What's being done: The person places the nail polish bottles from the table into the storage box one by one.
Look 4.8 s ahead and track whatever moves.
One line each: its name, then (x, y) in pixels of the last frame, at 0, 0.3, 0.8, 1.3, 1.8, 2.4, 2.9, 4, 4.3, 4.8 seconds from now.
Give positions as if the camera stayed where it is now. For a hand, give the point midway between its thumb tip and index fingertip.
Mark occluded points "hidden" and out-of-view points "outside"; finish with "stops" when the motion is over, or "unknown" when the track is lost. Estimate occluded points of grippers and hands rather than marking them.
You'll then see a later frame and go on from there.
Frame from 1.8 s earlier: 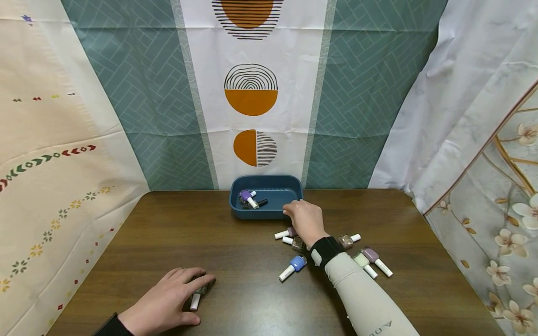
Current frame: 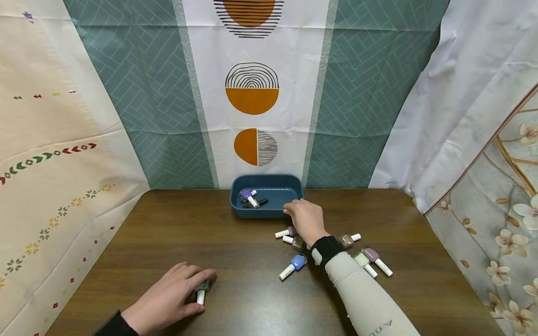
dark glitter nail polish bottle with white cap: (202, 292) (208, 285) (216, 270) (225, 252) (230, 236) (238, 219) (242, 205) (246, 199) stops
left hand: (208, 292) (213, 284) (220, 268) (229, 249) (233, 235) (240, 216) (244, 202) (247, 194) stops

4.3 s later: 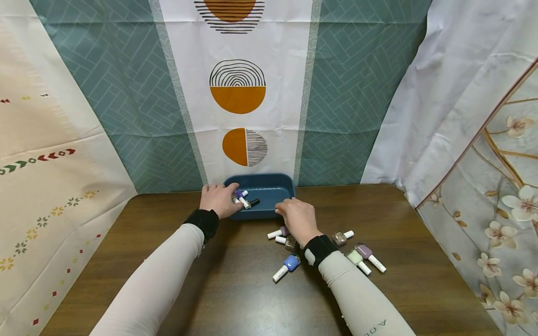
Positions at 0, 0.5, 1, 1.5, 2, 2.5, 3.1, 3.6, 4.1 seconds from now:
left hand: (237, 196) (238, 197) (238, 199) (238, 199) (238, 196) (238, 195) (244, 205) (242, 210) (241, 211)

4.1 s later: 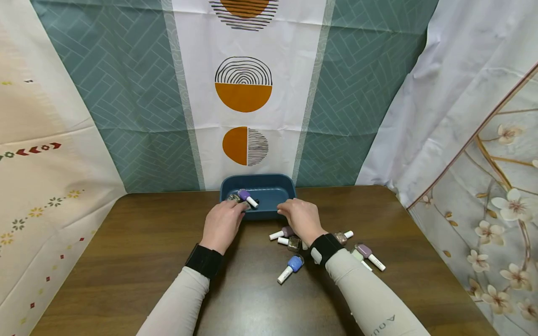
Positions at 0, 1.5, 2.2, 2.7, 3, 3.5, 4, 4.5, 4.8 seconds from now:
right hand: (275, 211) (291, 212) (317, 224) (335, 233) (343, 237) (353, 244) (360, 255) (361, 264) (364, 270)

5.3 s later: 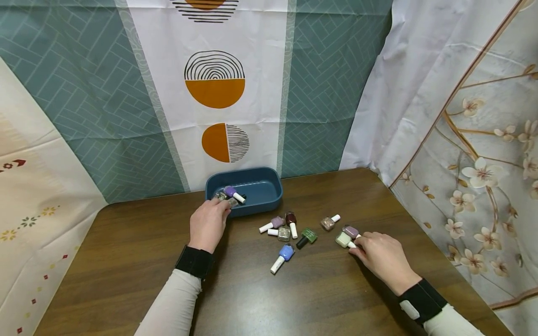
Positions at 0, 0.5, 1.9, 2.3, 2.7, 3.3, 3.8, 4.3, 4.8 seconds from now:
pale green nail polish bottle with white cap: (347, 243) (347, 242) (332, 231) (329, 229) (323, 225) (315, 217) (307, 208) (301, 200) (297, 198)
right hand: (354, 253) (355, 252) (338, 237) (335, 235) (329, 229) (321, 223) (313, 214) (306, 205) (301, 203)

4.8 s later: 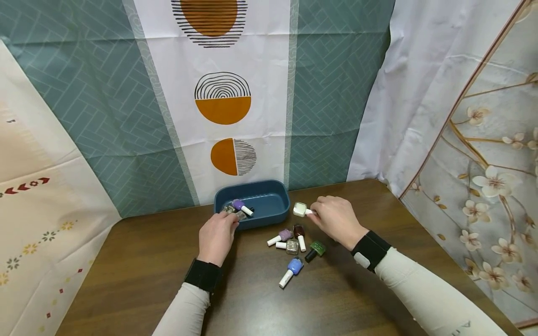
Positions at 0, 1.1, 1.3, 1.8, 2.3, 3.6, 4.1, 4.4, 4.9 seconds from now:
pale green nail polish bottle with white cap: (303, 210) (282, 202) (278, 201) (271, 203) (269, 205) (269, 211) stops
right hand: (308, 215) (288, 207) (284, 205) (276, 206) (273, 206) (274, 211) stops

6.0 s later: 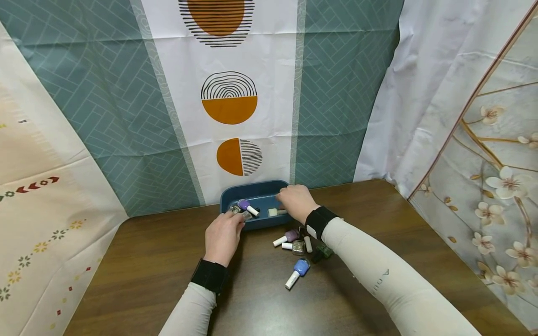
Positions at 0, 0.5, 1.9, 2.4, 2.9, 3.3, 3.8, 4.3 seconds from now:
right hand: (278, 207) (273, 201) (288, 212) (296, 216) (303, 220) (312, 222) (324, 225) (341, 226)

